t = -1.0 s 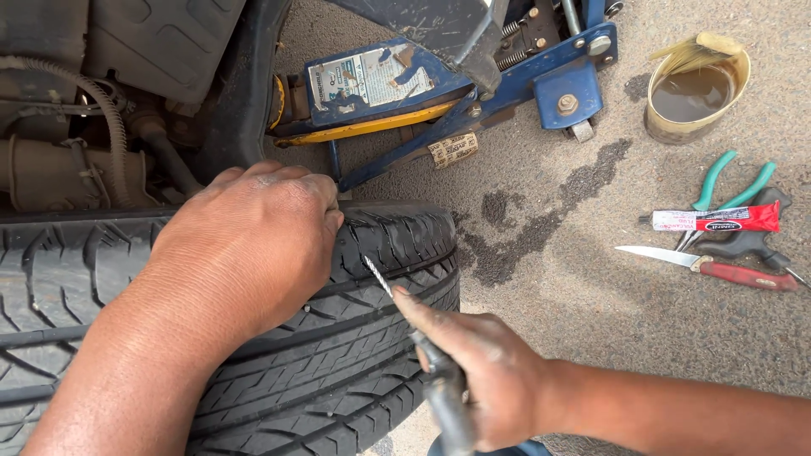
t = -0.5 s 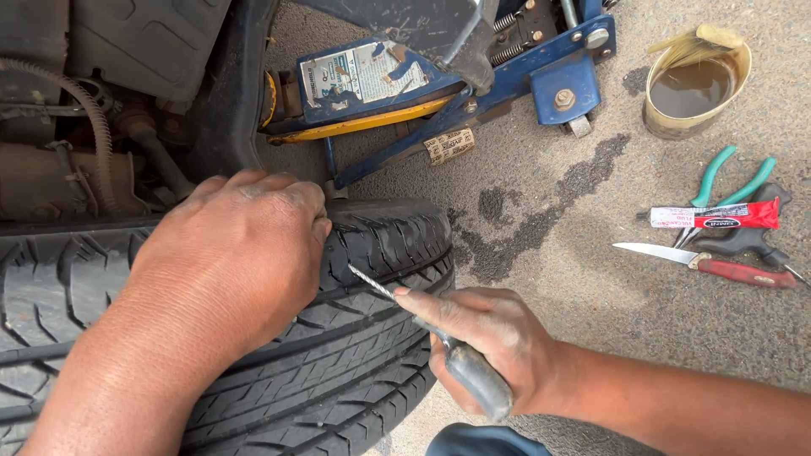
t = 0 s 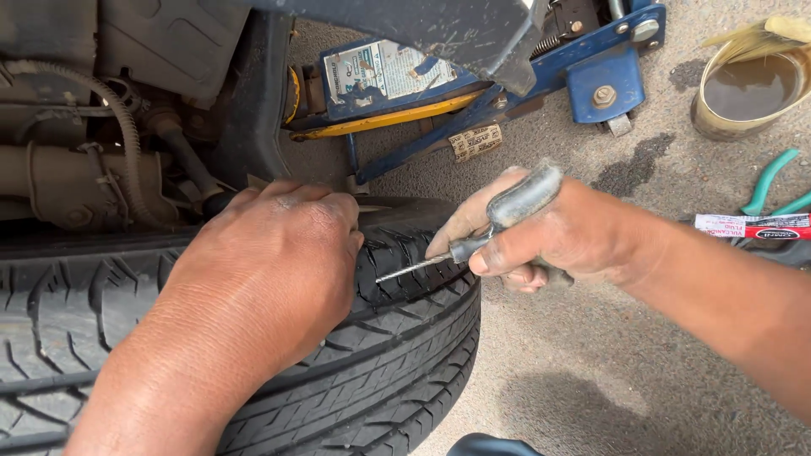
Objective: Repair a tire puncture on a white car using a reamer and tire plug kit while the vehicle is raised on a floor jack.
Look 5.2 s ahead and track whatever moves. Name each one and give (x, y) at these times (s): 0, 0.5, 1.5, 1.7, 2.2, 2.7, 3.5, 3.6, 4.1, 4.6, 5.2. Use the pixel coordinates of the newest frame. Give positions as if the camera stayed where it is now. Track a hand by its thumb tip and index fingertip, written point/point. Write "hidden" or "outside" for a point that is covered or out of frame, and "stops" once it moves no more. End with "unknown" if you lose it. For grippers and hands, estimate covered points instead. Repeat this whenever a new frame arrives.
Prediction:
tire reamer with gray pistol-grip handle: (482, 238) (490, 358) (471, 303) (486, 348) (496, 312) (498, 350) (471, 323) (476, 348) (574, 291) (501, 313) (493, 364)
left hand: (338, 236)/(335, 240) (341, 241)/(351, 219) (401, 301)/(390, 298) (327, 267)/(329, 246) (332, 272)/(342, 259) (340, 274)/(344, 263) (337, 247)/(320, 253) (329, 249)/(315, 252) (330, 245)/(320, 249) (333, 246)/(320, 257) (336, 258)/(304, 257)
right hand: (478, 265)/(439, 254) (481, 371)/(428, 306) (458, 340)/(422, 281) (482, 354)/(410, 291) (469, 341)/(412, 297) (488, 338)/(410, 292) (458, 325)/(408, 281) (461, 324)/(402, 285) (531, 311)/(490, 268) (470, 319)/(431, 281) (479, 350)/(415, 302)

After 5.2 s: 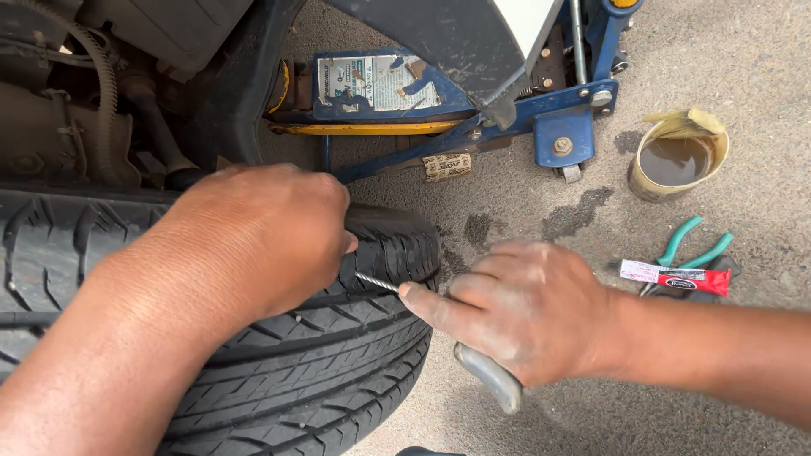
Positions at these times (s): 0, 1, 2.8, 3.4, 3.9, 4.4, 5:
tire reamer with gray pistol-grip handle: (473, 360) (484, 351) (473, 367) (449, 290) (413, 300) (417, 302) (429, 295)
left hand: (343, 242)/(310, 237) (360, 251)/(359, 227) unknown
right hand: (460, 347)/(410, 294) (469, 338)/(414, 287) (460, 369)/(420, 344) (427, 313)/(397, 279) (389, 325)/(366, 296) (392, 331)/(368, 295) (405, 337)/(372, 299)

